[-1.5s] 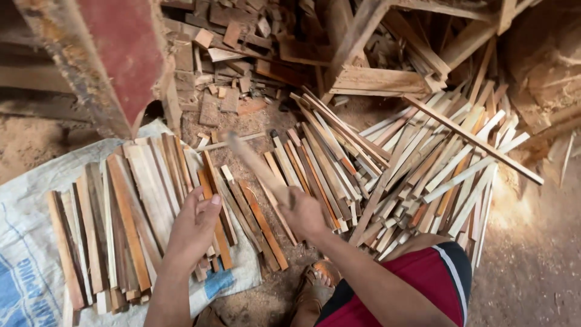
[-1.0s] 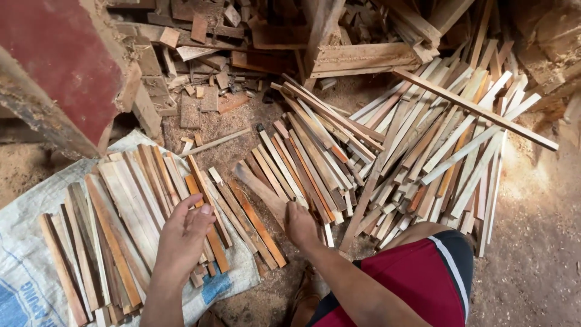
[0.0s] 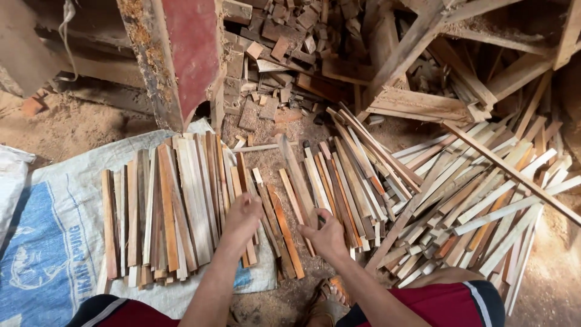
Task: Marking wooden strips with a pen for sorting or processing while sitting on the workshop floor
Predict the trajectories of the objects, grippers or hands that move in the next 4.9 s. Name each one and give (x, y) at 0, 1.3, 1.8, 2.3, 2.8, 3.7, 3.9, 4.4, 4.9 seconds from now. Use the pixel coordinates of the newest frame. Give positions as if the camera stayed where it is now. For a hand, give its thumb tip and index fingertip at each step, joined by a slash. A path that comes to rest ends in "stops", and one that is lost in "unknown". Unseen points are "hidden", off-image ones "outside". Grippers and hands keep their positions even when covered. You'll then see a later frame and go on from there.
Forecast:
wide wooden template with dark stain and end block: (298, 182) (274, 190) (260, 200) (240, 213) (234, 213) (210, 200) (204, 193) (228, 171) (234, 168)
dark green pen: (320, 219) hidden (314, 220) (302, 220) (297, 219) (281, 203) (280, 195) (283, 157) (282, 154)
tan wooden strip: (296, 209) (241, 193) (243, 204) (241, 204) (239, 203) (209, 183) (206, 173) (232, 147) (239, 138)
left hand: (257, 197)/(248, 197) (256, 193)/(259, 191) (278, 235)/(288, 212) (281, 234)/(278, 216) (272, 232)/(270, 212) (251, 210)/(247, 189) (249, 201)/(246, 182) (281, 195)/(269, 190) (278, 189)/(271, 188)
right hand: (296, 231)/(310, 215) (291, 252)/(298, 224) (289, 251)/(299, 216) (285, 254)/(289, 223) (279, 250)/(286, 222) (266, 231)/(267, 206) (265, 221)/(266, 198) (279, 160)/(262, 147) (273, 155)/(258, 153)

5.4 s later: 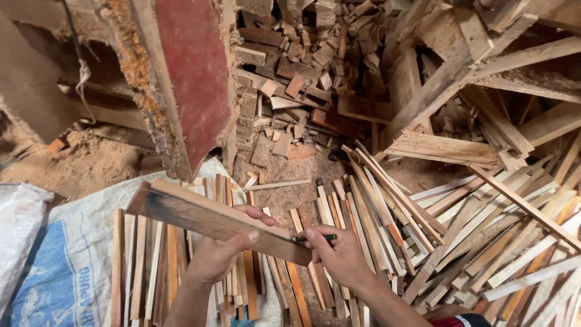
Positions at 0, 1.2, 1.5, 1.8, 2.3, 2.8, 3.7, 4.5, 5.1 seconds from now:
wide wooden template with dark stain and end block: (221, 224) (237, 234) (226, 244) (218, 255) (168, 258) (211, 248) (271, 254) (316, 198) (248, 242)
dark green pen: (316, 238) (284, 230) (300, 239) (284, 269) (272, 265) (282, 260) (307, 249) (317, 248) (324, 248)
tan wooden strip: (225, 210) (239, 214) (228, 226) (224, 230) (259, 244) (254, 245) stops
reddish-brown wooden strip: (305, 255) (305, 255) (305, 255) (305, 255) (305, 255) (305, 255) (280, 233) (226, 224) (246, 222)
left hand: (256, 238)/(261, 214) (288, 263)/(274, 261) (265, 265)/(271, 234) (235, 270)/(239, 222) (185, 259)/(182, 238) (223, 246)/(222, 233) (284, 235)/(286, 243) (242, 225)/(244, 221) (274, 257)/(269, 229)
right hand: (310, 235)/(299, 242) (272, 231)/(258, 227) (292, 236)/(282, 243) (268, 273)/(262, 275) (261, 262)/(263, 265) (295, 249)/(292, 246) (294, 257)/(288, 248) (329, 253)/(337, 234) (302, 281)/(309, 254)

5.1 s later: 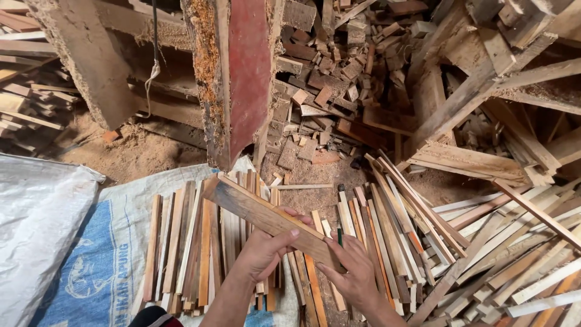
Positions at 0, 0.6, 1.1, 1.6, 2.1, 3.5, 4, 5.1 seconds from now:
wide wooden template with dark stain and end block: (272, 224) (263, 224) (260, 231) (240, 224) (254, 233) (282, 221) (263, 220) (280, 232)
dark green pen: (340, 237) (340, 232) (285, 217) (306, 229) (321, 234) (331, 248) hidden hidden
reddish-brown wooden strip: (271, 207) (267, 211) (258, 205) (246, 208) (256, 216) (298, 203) (284, 228) hidden
pale wooden strip: (330, 260) (330, 260) (330, 260) (330, 260) (330, 260) (330, 260) (330, 260) (328, 218)
left hand: (297, 236)/(292, 212) (288, 234)/(284, 212) (307, 263)/(308, 243) (284, 241)/(283, 218) (300, 252)/(295, 232) (297, 237)/(299, 217) (268, 210)/(261, 205) (284, 225)/(280, 184)
right hand: (319, 267)/(327, 241) (312, 273)/(326, 234) (278, 218)/(265, 211) (300, 228)/(292, 233) (306, 230)/(292, 227) (318, 248)/(312, 250) (284, 245)/(287, 248) (325, 237)/(322, 235)

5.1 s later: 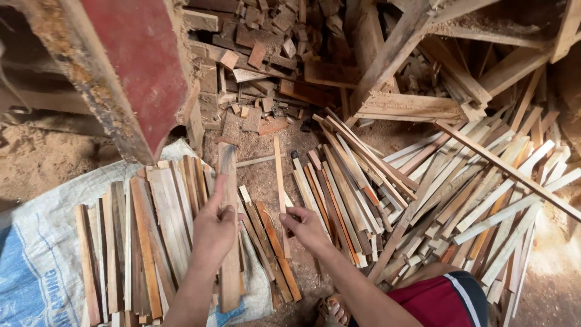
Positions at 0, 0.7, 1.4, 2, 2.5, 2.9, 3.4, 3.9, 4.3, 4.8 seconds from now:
wide wooden template with dark stain and end block: (229, 225) (254, 208) (281, 183) (223, 225) (218, 227) (218, 228) (201, 230) (175, 241) (202, 234) (208, 229)
dark green pen: hidden (295, 250) (314, 241) (295, 231) (296, 231) (244, 229) (252, 238) (309, 233) (221, 233) (274, 248)
pale wooden strip: (282, 197) (212, 265) (195, 255) (205, 241) (199, 237) (205, 217) (195, 224) (169, 246) (193, 212) (207, 209)
left hand: (232, 216)/(220, 171) (243, 222)/(256, 220) (252, 227)/(257, 209) (267, 252)/(267, 222) (260, 250)/(258, 223) (285, 261)/(283, 250) (267, 255)/(271, 238) (225, 253)/(222, 223) (270, 269)/(273, 257) (231, 250)/(233, 212)
right hand: (283, 217)/(280, 215) (279, 247)/(273, 253) (294, 247)/(306, 217) (279, 270)/(282, 235) (270, 275)/(283, 228) (241, 232)/(222, 221) (246, 241)/(227, 235) (307, 231)/(290, 231) (214, 240)/(200, 229) (263, 256)/(260, 233)

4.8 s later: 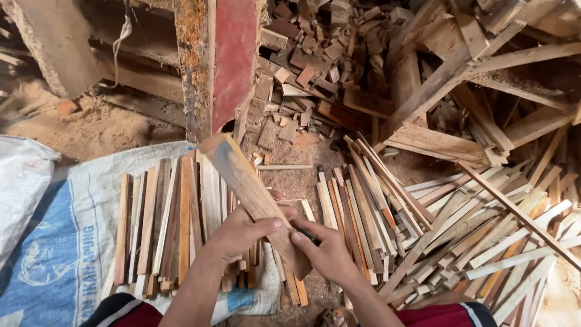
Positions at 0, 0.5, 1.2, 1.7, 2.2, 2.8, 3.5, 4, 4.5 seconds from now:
wide wooden template with dark stain and end block: (256, 205) (228, 207) (161, 206) (175, 210) (259, 187) (295, 224) (318, 182) (319, 190) (265, 223)
dark green pen: (307, 235) (300, 236) (222, 240) (225, 217) (292, 240) (316, 237) (346, 233) (345, 243) (329, 237)
pale wooden strip: (261, 186) (278, 209) (202, 212) (205, 206) stops
orange wooden strip: (296, 268) (296, 268) (296, 268) (296, 268) (296, 268) (296, 268) (290, 215) (271, 211) (274, 211)
left hand: (274, 227)/(278, 196) (247, 221)/(243, 197) (173, 208)/(169, 198) (187, 203)/(183, 198) (278, 202)/(253, 194) (283, 215)/(281, 206) (298, 223)/(297, 211) (290, 232)/(293, 211) (307, 249)/(307, 225)
right hand: (297, 240)/(295, 220) (287, 232)/(286, 233) (209, 242)/(212, 245) (216, 219)/(217, 231) (272, 247)/(283, 227) (299, 257)/(307, 248) (324, 241)/(336, 217) (323, 252)/(340, 228) (310, 264)/(318, 237)

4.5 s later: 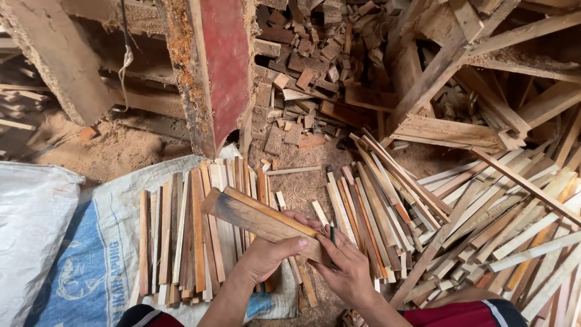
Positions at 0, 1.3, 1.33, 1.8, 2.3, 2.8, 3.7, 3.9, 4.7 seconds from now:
wide wooden template with dark stain and end block: (265, 225) (258, 220) (257, 221) (241, 217) (223, 215) (252, 224) (211, 218) (165, 221) (170, 210)
dark green pen: (331, 234) (306, 216) (301, 214) (334, 232) (354, 226) (278, 211) (309, 240) (270, 247) (228, 236)
orange wooden strip: (271, 213) (263, 207) (262, 204) (246, 206) (231, 204) (255, 202) (288, 217) (253, 222) (169, 230)
left hand: (304, 247)/(303, 224) (304, 247)/(308, 234) (305, 247)/(308, 235) (274, 232)/(273, 210) (260, 227)/(257, 207) (298, 236)/(303, 228) (231, 218)/(207, 195) (171, 211)/(166, 203) (176, 217)/(174, 218)
right hand: (315, 262)/(319, 235) (300, 219)/(287, 214) (296, 217)/(282, 211) (328, 233)/(320, 237) (350, 223)/(339, 225) (274, 214)/(264, 208) (295, 237)/(292, 237) (255, 246)/(254, 244) (217, 234)/(213, 233)

